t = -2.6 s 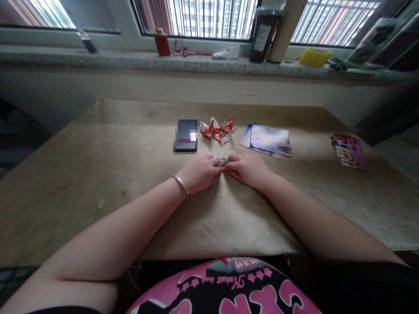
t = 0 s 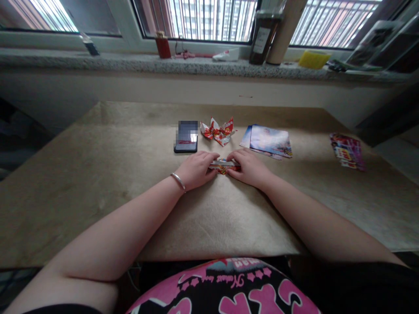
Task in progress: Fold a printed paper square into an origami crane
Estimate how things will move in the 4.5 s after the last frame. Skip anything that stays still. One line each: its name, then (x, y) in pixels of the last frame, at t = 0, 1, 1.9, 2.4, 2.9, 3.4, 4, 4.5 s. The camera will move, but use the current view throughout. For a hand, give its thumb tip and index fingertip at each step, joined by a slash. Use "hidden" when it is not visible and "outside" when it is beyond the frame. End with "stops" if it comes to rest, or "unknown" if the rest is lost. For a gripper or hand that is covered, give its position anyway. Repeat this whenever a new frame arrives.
left hand: (217, 170)/(219, 158) (215, 167)/(222, 151) (217, 170)/(221, 169) (217, 169)/(221, 167) (216, 171)/(222, 169) (221, 172)/(218, 168) stops
right hand: (228, 171)/(228, 164) (230, 166)/(229, 165) (229, 169)/(224, 169) (232, 171)/(227, 171) (236, 169)/(235, 170) (225, 174)/(223, 169) stops

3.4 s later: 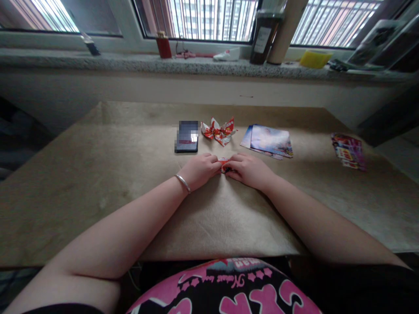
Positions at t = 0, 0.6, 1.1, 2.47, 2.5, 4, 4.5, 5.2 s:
left hand: (222, 172)/(219, 168) (221, 170)/(216, 170) (219, 172)/(218, 170) (215, 172)/(220, 169) (215, 172)/(220, 170) (217, 173)/(221, 170) (216, 172)/(222, 169) (213, 170)/(218, 173)

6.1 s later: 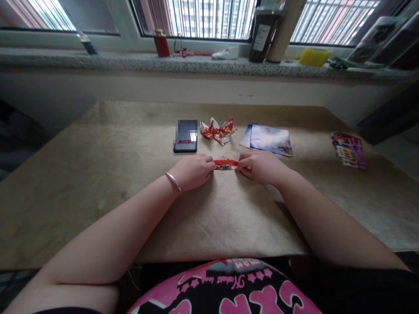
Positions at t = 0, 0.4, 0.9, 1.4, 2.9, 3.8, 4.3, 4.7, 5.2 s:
left hand: (210, 172)/(211, 171) (215, 173)/(221, 168) (215, 171)/(223, 166) (222, 178)/(223, 165) (211, 171)/(223, 167) (219, 172)/(216, 171) (217, 171)/(215, 172) (215, 170)/(218, 170) (214, 172)/(221, 170)
right hand: (241, 169)/(237, 172) (241, 166)/(236, 167) (235, 167)/(233, 169) (229, 176)/(224, 177) (228, 172)/(222, 171) (225, 172)/(224, 172) (226, 171)/(225, 173) (227, 168)/(226, 170) (228, 169)/(228, 169)

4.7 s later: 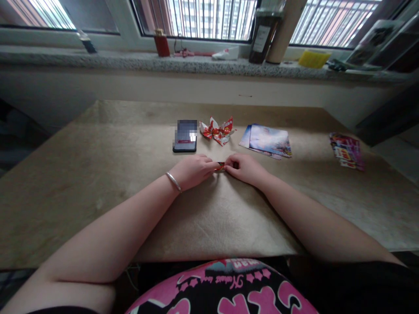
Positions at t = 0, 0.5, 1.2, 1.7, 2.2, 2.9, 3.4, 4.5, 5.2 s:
right hand: (226, 168)/(226, 170) (227, 169)/(227, 169) (229, 170)/(226, 171) (227, 170)/(225, 171) (228, 168)/(226, 171) (229, 169)/(226, 172) (230, 171)/(227, 172) (241, 170)/(237, 172) (236, 171)/(233, 173)

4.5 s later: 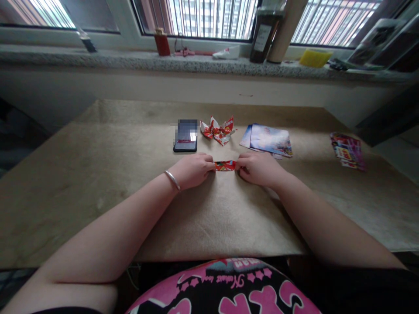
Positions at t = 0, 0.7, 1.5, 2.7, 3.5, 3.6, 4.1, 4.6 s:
left hand: (208, 170)/(216, 172) (208, 169)/(214, 173) (216, 170)/(220, 168) (216, 167)/(215, 168) (216, 163)/(217, 164) (217, 163)/(217, 163) (217, 164)/(217, 165) (219, 167)/(217, 168)
right hand: (241, 170)/(237, 171) (237, 171)/(233, 173) (234, 169)/(231, 167) (226, 164)/(225, 165) (225, 161)/(224, 163) (225, 162)/(224, 162) (227, 166)/(226, 164) (225, 167)/(225, 167)

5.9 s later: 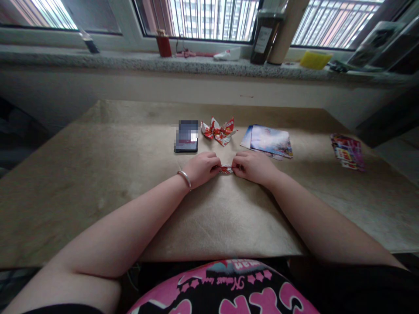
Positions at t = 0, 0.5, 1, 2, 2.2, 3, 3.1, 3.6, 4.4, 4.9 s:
left hand: (220, 168)/(218, 171) (220, 167)/(218, 170) (220, 168)/(217, 170) (213, 166)/(218, 164) (216, 167)/(220, 161) (220, 168)/(221, 167) (219, 168)/(221, 167) (219, 167)/(221, 167) (221, 170)/(218, 171) (222, 173)/(224, 172)
right hand: (236, 169)/(235, 171) (234, 167)/(235, 168) (239, 166)/(240, 168) (232, 165)/(231, 166) (232, 163)/(228, 161) (228, 165)/(229, 166) (228, 165)/(229, 166) (228, 166)/(229, 168) (230, 169)/(231, 171) (230, 166)/(228, 167)

